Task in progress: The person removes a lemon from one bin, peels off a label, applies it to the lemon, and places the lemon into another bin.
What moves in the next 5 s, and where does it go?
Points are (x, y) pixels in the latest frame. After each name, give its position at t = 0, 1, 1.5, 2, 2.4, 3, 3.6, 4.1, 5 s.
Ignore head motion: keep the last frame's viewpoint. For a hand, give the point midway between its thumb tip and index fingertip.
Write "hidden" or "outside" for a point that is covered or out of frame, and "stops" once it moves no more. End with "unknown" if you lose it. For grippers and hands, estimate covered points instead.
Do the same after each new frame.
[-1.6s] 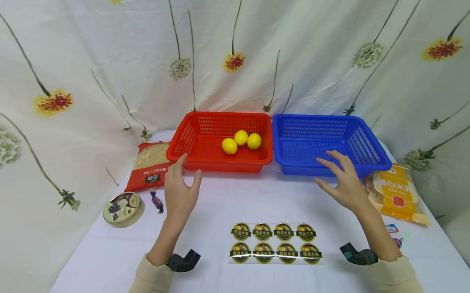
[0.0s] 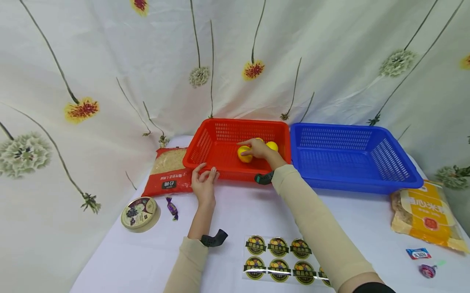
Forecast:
yellow lemon: (245, 154) (246, 147) (286, 184) (296, 212) stops
round black and gold sticker: (256, 245) (256, 245) (256, 245) (256, 245) (256, 245) (256, 245) (257, 241) (257, 240) (307, 227)
left hand: (200, 165) (201, 165) (202, 165) (201, 164) (214, 180) (243, 236) (242, 234) (240, 228) (265, 206)
right hand: (230, 149) (233, 146) (273, 185) (282, 211) (283, 210) (267, 225) (248, 230) (251, 230) (302, 221)

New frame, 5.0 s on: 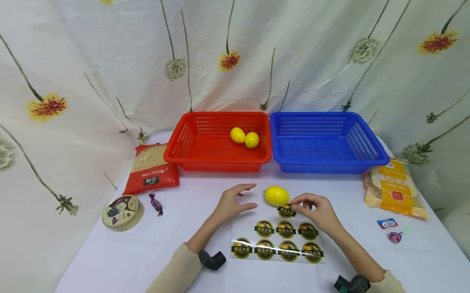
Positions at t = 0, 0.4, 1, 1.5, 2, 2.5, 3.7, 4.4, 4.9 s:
yellow lemon: (277, 196) (277, 195) (266, 201) stops
round black and gold sticker: (286, 211) (295, 203) (272, 200) stops
left hand: (247, 195) (264, 192) (253, 199) (252, 199) (252, 200) (252, 200) (251, 199) (252, 198) (252, 195)
right hand: (282, 205) (290, 198) (265, 193) (259, 193) (258, 195) (258, 195) (256, 200) stops

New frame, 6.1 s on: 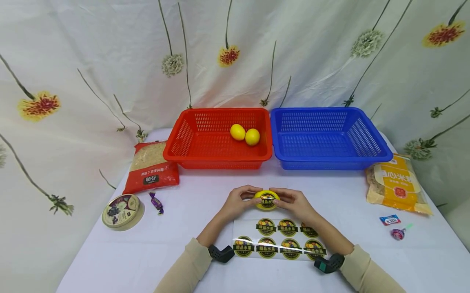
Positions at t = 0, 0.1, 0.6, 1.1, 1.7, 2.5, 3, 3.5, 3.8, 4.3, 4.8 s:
yellow lemon: (267, 200) (267, 200) (266, 200) (266, 200) (267, 200) (266, 199) (308, 140) (338, 121) (339, 138) (335, 147) (332, 148)
round black and gold sticker: (267, 201) (267, 201) (267, 200) (266, 199) (267, 200) (267, 199) (309, 140) (341, 120) (340, 136) (336, 145) (334, 145)
left hand: (252, 195) (252, 195) (254, 194) (259, 199) (260, 200) (260, 198) (300, 140) (331, 119) (332, 134) (327, 143) (321, 130)
right hand: (262, 195) (263, 195) (264, 195) (264, 195) (292, 179) (342, 153) stops

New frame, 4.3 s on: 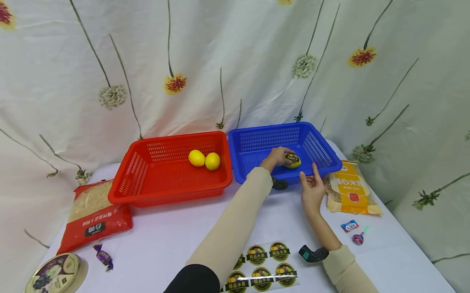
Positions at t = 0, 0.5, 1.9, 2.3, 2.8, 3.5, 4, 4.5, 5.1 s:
yellow lemon: (196, 158) (196, 158) (196, 158) (196, 158) (194, 158) (180, 161) (206, 195) (232, 225) (231, 224)
left hand: (284, 157) (276, 146) (131, 193) (130, 194) (130, 195) (131, 194) (131, 193) (131, 193) (199, 251)
right hand: (299, 167) (298, 167) (182, 142) (173, 146) (177, 157) (165, 164) (194, 199) (220, 230) (225, 228)

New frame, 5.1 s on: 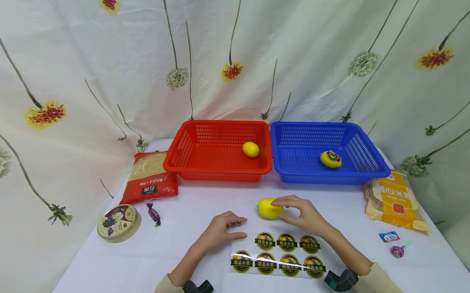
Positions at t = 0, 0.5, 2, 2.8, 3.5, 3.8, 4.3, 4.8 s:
round black and gold sticker: (265, 241) (265, 241) (287, 214) (268, 212) stops
left hand: (238, 228) (238, 233) (260, 204) (254, 211) stops
right hand: (265, 211) (258, 229) (281, 207) (260, 205) (261, 205) (261, 205) (259, 207) (257, 210)

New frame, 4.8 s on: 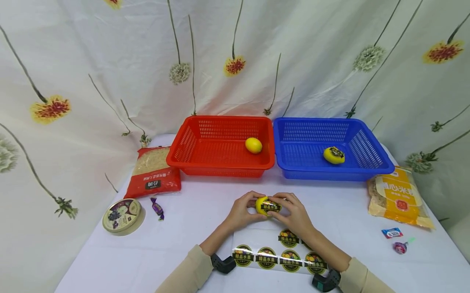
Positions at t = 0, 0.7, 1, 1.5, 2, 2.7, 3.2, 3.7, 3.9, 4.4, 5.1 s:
yellow lemon: (267, 206) (268, 206) (268, 207) (268, 207) (268, 206) (268, 208) (270, 207) (314, 140) (319, 133) (315, 147) (313, 150)
round black and gold sticker: (270, 206) (271, 207) (269, 207) (269, 207) (268, 207) (269, 209) (272, 209) (315, 140) (320, 133) (316, 144) (315, 146)
left hand: (256, 206) (255, 202) (254, 202) (255, 200) (261, 206) (262, 208) (266, 207) (308, 140) (313, 132) (309, 143) (307, 143)
right hand: (259, 206) (261, 205) (264, 202) (265, 202) (265, 202) (323, 173) (341, 163) stops

